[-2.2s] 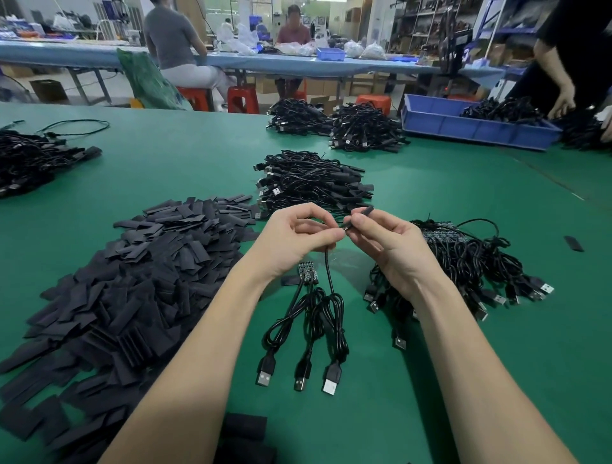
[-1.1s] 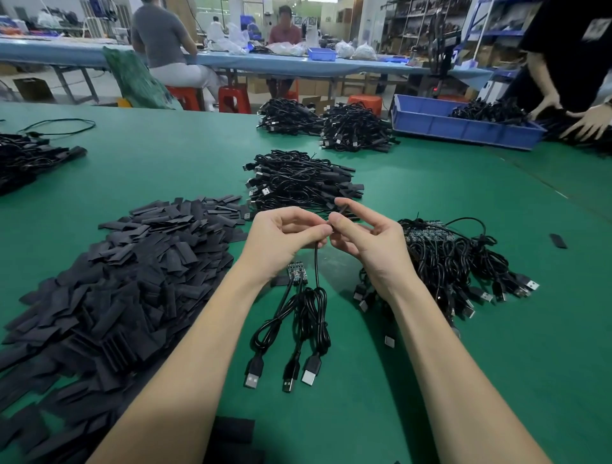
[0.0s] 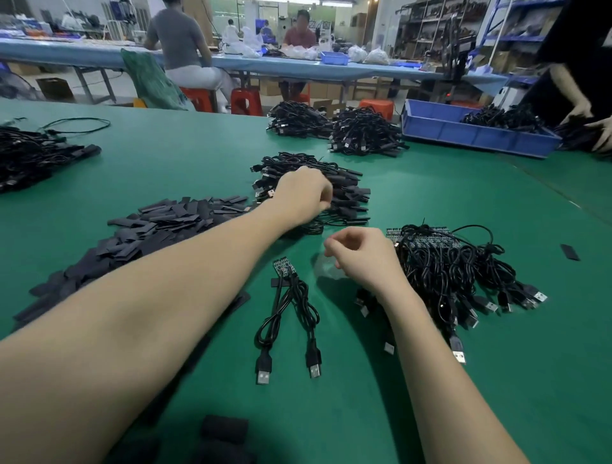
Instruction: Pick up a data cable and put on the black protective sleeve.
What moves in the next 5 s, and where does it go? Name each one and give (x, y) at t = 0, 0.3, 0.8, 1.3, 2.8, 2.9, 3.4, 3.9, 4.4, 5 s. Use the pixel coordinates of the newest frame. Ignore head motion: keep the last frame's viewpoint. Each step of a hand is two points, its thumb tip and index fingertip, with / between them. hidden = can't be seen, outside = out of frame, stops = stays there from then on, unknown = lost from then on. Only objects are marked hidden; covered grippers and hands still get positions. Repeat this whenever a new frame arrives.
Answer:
black coiled USB cable: (305, 311) (304, 316) (321, 293) (317, 304) (293, 290) (291, 287) (291, 292) (280, 297) (288, 292) (296, 288)
black coiled USB cable: (271, 322) (270, 324) (289, 301) (279, 318) (283, 310) (281, 308) (274, 317) (267, 316) stops
flat black protective sleeve: hidden hidden hidden hidden hidden (306, 205) (354, 219) (345, 231) stops
left hand: (330, 200)/(329, 199) (319, 208)/(320, 199) (321, 236)/(318, 235) (315, 244)/(324, 239) (312, 243)/(320, 235) (317, 243)/(324, 238) (322, 248)/(329, 245) (321, 257)/(328, 253) (327, 250)/(321, 244) (332, 248)/(330, 239)
right hand: (329, 240)/(325, 248) (279, 273)/(298, 270) (319, 242)/(319, 238) (321, 240)/(321, 241) (266, 214)/(270, 213) (295, 217)/(303, 210) (345, 220)/(350, 212) (339, 235)/(337, 226) (338, 234)/(336, 226) (341, 227)/(337, 222)

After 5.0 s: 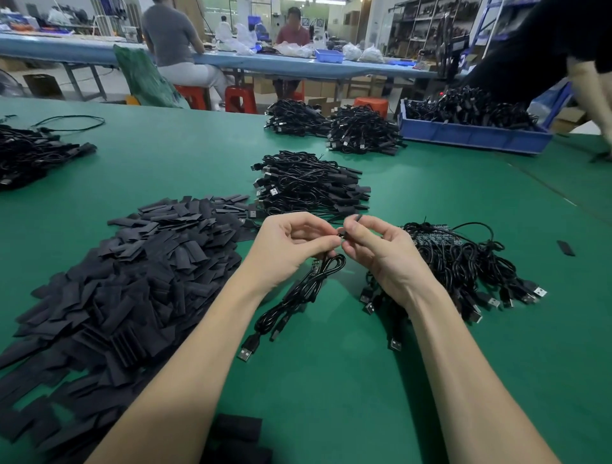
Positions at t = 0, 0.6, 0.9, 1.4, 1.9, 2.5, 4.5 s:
black coiled USB cable: (309, 285) (311, 278) (310, 277) (308, 277) (314, 198) hidden hidden
black coiled USB cable: (274, 314) (275, 315) (274, 315) (271, 317) (271, 308) (273, 319) (282, 303)
flat black protective sleeve: (351, 224) (349, 214) (347, 214) (344, 217) (361, 173) hidden hidden
left hand: (338, 245)/(335, 236) (339, 232)/(336, 229) (335, 231)/(333, 226) (335, 239)/(332, 230) (343, 172)/(350, 167) (316, 219)/(317, 220) (321, 249)/(321, 244)
right hand: (347, 224)/(343, 220) (344, 218)/(350, 201) (340, 218)/(347, 202) (341, 218)/(348, 206) (293, 251)/(310, 266) (280, 281)/(303, 272) (300, 217)/(303, 204)

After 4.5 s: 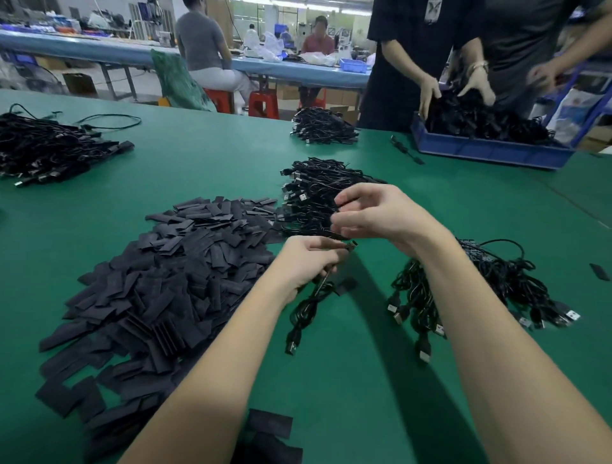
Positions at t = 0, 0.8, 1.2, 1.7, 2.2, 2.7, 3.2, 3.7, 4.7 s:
black coiled USB cable: (308, 306) (300, 300) (296, 303) (298, 303) (315, 286) (315, 286) (315, 286) (322, 280) hidden
flat black protective sleeve: (338, 212) (374, 232) (377, 243) (372, 245) (377, 238) (369, 240) (360, 232) (372, 227) hidden
left hand: (348, 256)/(349, 250) (349, 257)/(356, 252) (349, 266)/(357, 261) (350, 263)/(358, 260) (358, 257)/(356, 248) (354, 253)/(353, 248) (352, 252)/(348, 245) (359, 257)/(348, 247) (339, 201)/(337, 196)
right hand: (332, 223)/(335, 210) (366, 240)/(366, 227) (370, 256)/(367, 241) (363, 259)/(360, 244) (370, 243)/(367, 235) (360, 247)/(354, 240) (351, 239)/(356, 218) (373, 226)/(378, 215) (352, 258)/(350, 261)

